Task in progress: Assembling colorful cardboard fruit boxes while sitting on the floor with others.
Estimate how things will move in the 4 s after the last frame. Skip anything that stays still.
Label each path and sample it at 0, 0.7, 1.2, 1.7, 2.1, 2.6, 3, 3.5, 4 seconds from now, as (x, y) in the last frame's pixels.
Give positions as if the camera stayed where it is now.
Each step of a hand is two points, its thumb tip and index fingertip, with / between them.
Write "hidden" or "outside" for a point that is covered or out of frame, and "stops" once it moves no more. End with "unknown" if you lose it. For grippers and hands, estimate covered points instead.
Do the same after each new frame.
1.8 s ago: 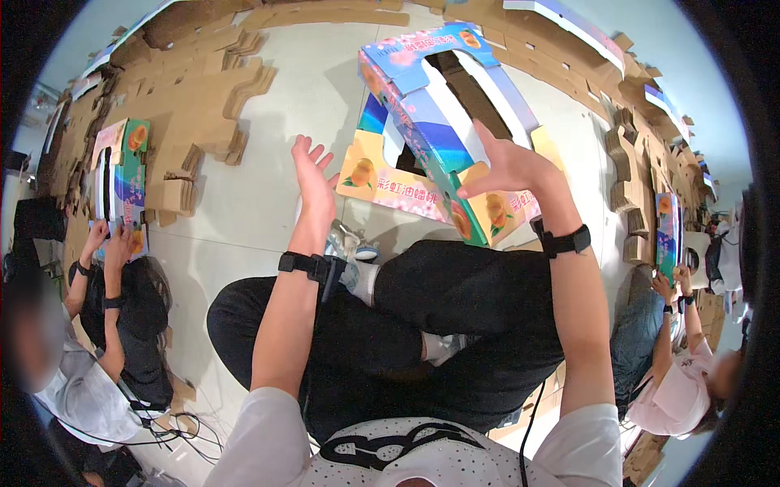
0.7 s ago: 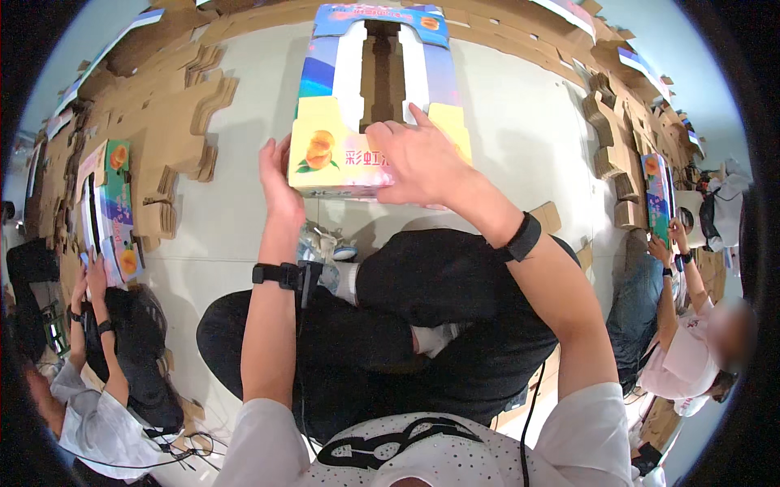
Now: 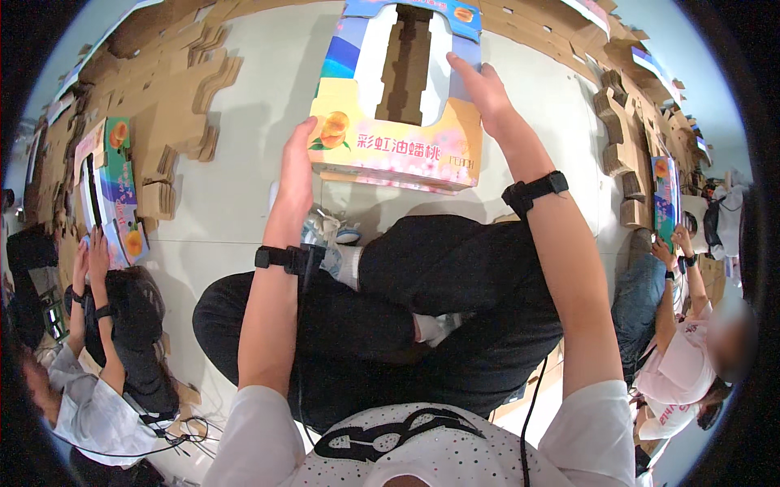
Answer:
colorful peach box: (400, 85) (401, 90) (396, 93) (396, 96) (410, 96) (486, 89) (493, 94) (524, 132) (518, 130)
left hand: (309, 117)/(327, 117) (335, 124)/(336, 123) (335, 123)/(330, 119) (333, 124)/(329, 116) (342, 122)/(342, 119) (362, 158)/(349, 136) (364, 183)/(362, 143) (351, 175)/(345, 135) (347, 171)/(339, 130)
right hand: (450, 56)/(473, 69) (424, 88)/(470, 65) (420, 86)/(468, 60) (419, 85)/(472, 53) (431, 91)/(475, 58) (487, 83)/(501, 62) (479, 116)/(488, 62) (498, 163)/(491, 142) (472, 149)/(484, 135)

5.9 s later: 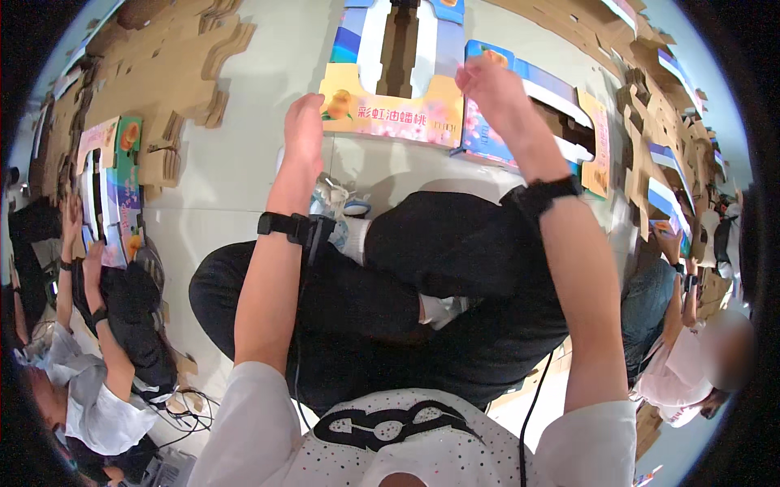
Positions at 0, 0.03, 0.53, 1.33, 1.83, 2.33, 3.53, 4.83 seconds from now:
colorful peach box: (540, 114) (540, 114) (540, 114) (539, 109) (535, 109) (534, 110) (429, 74) (391, 50)
left hand: (317, 98)/(322, 99) (316, 98)/(324, 100) (335, 103)/(318, 97) (317, 87)/(312, 83) (264, 77)/(279, 104) (253, 74)/(280, 97) (243, 76)/(270, 92) (300, 76)/(316, 78)
right hand: (477, 49)/(471, 51) (465, 57)/(464, 57) (488, 75)/(498, 58) (461, 109)/(501, 78) (443, 112)/(474, 73) (440, 90)/(497, 66) (437, 127)/(417, 51) (377, 142)/(398, 74)

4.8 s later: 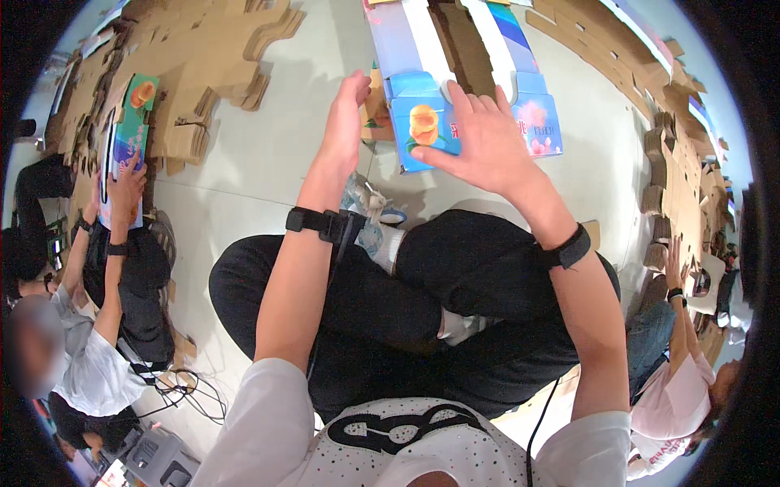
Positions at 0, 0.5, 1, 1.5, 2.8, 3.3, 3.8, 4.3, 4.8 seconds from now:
colorful peach box: (463, 67) (481, 75) (488, 77) (485, 66) (448, 61) (550, 63) (613, 138) (619, 130) (707, 208)
left hand: (356, 73)/(366, 77) (365, 76)/(370, 90) (346, 72)/(362, 90) (329, 74)/(346, 92) (345, 73)/(365, 79) (360, 79)/(359, 84) (365, 80)/(378, 88) (369, 83)/(378, 88) (366, 82)/(384, 91)
right hand: (425, 153)/(455, 89) (504, 162)/(520, 104) (522, 149)/(519, 78) (486, 125)/(498, 62) (460, 145)/(455, 86) (568, 153)/(566, 106) (591, 175)/(604, 162) (593, 161)/(596, 131) (512, 86)/(529, 49)

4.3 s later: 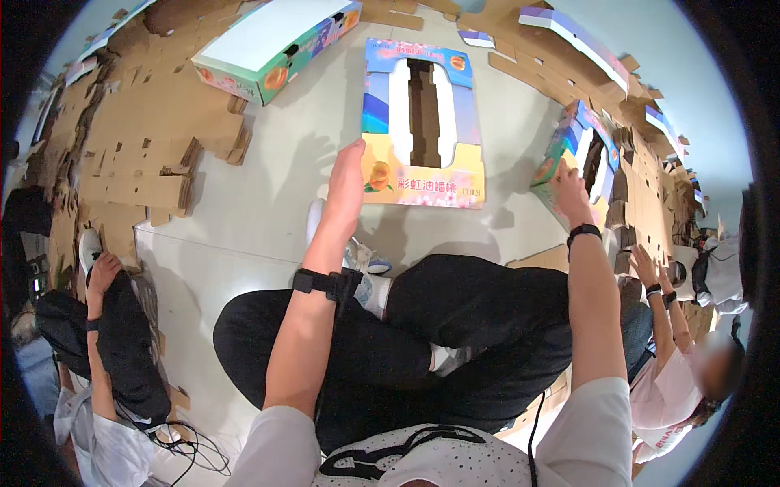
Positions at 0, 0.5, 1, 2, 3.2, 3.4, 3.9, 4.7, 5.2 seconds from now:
colorful peach box: (580, 161) (657, 242) stops
colorful peach box: (275, 46) (275, 46) (275, 46) (440, 36) (414, 108) (420, 117) (441, 123) (422, 122) (423, 111)
left hand: (356, 144)/(362, 146) (353, 143)/(367, 149) (296, 145)/(328, 149) (333, 131)/(344, 136) (386, 155)/(354, 137) (349, 137)/(347, 128) (403, 154)/(382, 136) (347, 136)/(343, 134) (353, 140)/(351, 135)
right hand: (558, 191)/(558, 163) (482, 136)/(497, 99) (297, 70)/(320, 86) (499, 26)/(493, 41) (506, 127)/(521, 124) (489, 154)/(491, 166) (491, 128)/(499, 126) (474, 139)/(477, 153) (429, 198)/(443, 133)

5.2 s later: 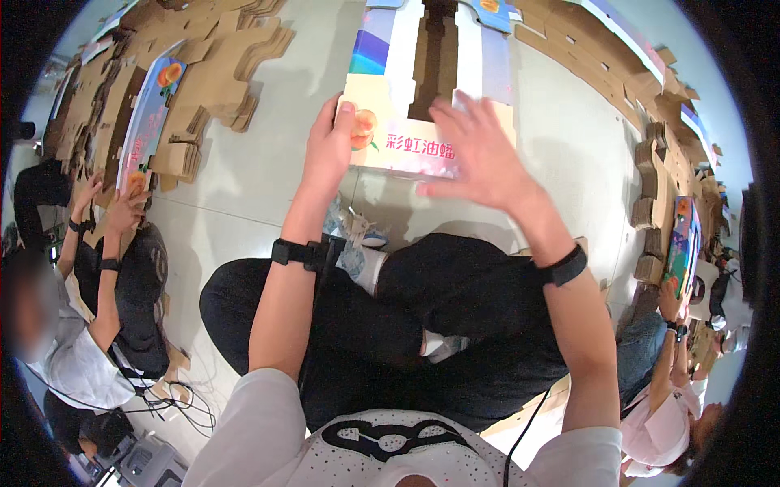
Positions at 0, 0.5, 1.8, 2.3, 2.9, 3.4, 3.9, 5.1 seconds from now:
colorful peach box: (433, 75) (446, 78) (507, 81) (498, 90) (484, 89) (496, 87) (447, 97) (438, 99)
left hand: (349, 103)/(353, 98) (377, 109)/(366, 95) (396, 130)/(399, 137) (384, 119)/(381, 124) (373, 115)/(368, 121) (370, 113)/(362, 116) (294, 96)/(309, 95) (268, 106)/(289, 103)
right hand: (432, 168)/(450, 98) (448, 175)/(458, 126) (518, 146)/(540, 92) (453, 115)/(509, 75) (498, 146)/(485, 79) (507, 134)/(529, 79) (481, 166)/(479, 98) (477, 168)/(465, 103)

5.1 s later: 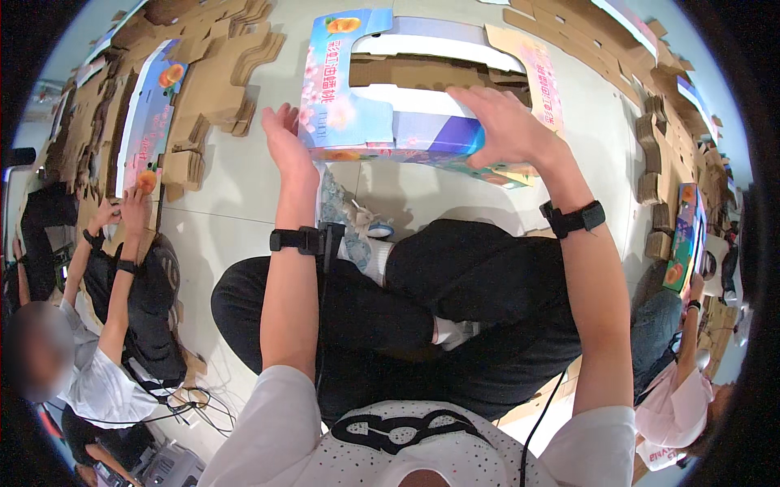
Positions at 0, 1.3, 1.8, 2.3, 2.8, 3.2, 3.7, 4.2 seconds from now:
colorful peach box: (429, 88) (434, 76) (440, 80) (485, 94) (493, 101) (488, 92) (493, 97) (494, 99)
left hand: (263, 111)/(283, 106) (324, 92)/(320, 96) (327, 95)/(326, 101) (368, 102)/(379, 113) (398, 114)/(390, 110) (378, 108)/(382, 109) stops
right hand: (474, 153)/(456, 89) (470, 125)/(453, 70) (472, 127)/(476, 67) (470, 142)/(472, 76) (490, 154)/(481, 85) (483, 138)/(480, 66) (486, 145)/(483, 78) (479, 102)/(502, 58)

